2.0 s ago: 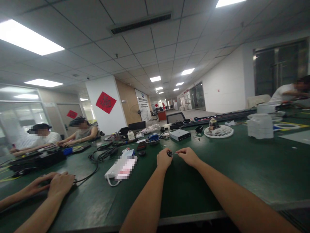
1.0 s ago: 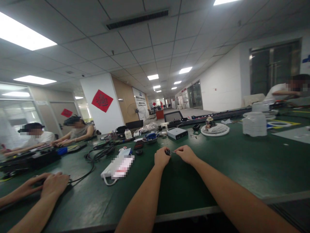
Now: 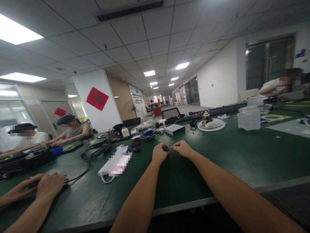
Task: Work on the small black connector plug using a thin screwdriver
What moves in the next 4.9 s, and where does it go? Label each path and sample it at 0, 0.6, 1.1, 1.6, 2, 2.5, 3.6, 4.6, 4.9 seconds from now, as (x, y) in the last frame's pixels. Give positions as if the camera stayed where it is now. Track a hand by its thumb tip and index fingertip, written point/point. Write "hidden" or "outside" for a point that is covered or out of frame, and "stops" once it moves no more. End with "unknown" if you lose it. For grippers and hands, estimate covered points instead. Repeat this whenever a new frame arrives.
thin screwdriver: (172, 148) (172, 139) (174, 141) (176, 138) (176, 138) (176, 138) (176, 139) stops
small metal connector part: hidden (178, 155) (176, 154) (176, 147) (174, 149) (175, 149) (174, 150) (173, 150) (176, 149)
left hand: (168, 148)/(166, 147) (167, 148)/(165, 146) (167, 149)/(165, 147) (171, 150)/(170, 148) (174, 151)/(173, 149) (175, 151)/(174, 148) (176, 151)/(174, 149) (175, 151)/(174, 148) (172, 149)/(170, 146)

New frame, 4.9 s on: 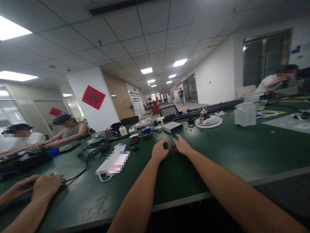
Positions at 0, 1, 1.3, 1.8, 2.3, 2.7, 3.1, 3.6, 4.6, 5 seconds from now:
thin screwdriver: (172, 137) (170, 147) (171, 147) (172, 146) (172, 147) (172, 146) (172, 145) (172, 146) (174, 141) (172, 141)
right hand: (171, 142)/(172, 141) (169, 147)/(170, 147) (171, 147)/(171, 147) (170, 148)/(171, 147) (171, 148)/(172, 147) (171, 147)/(172, 146) (172, 146)/(172, 146) (171, 147)/(172, 146) (175, 145)/(177, 144) (172, 148)/(173, 147)

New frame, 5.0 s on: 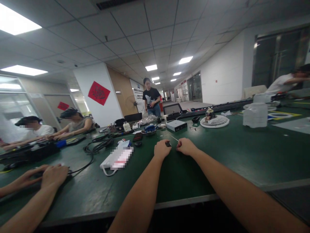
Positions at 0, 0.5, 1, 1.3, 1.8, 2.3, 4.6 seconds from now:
left hand: (171, 145)/(169, 142) (176, 146)/(174, 142) (177, 146)/(176, 143) stops

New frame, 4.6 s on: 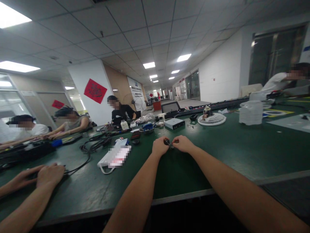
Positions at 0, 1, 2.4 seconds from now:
thin screwdriver: (174, 141) (174, 134) (174, 141)

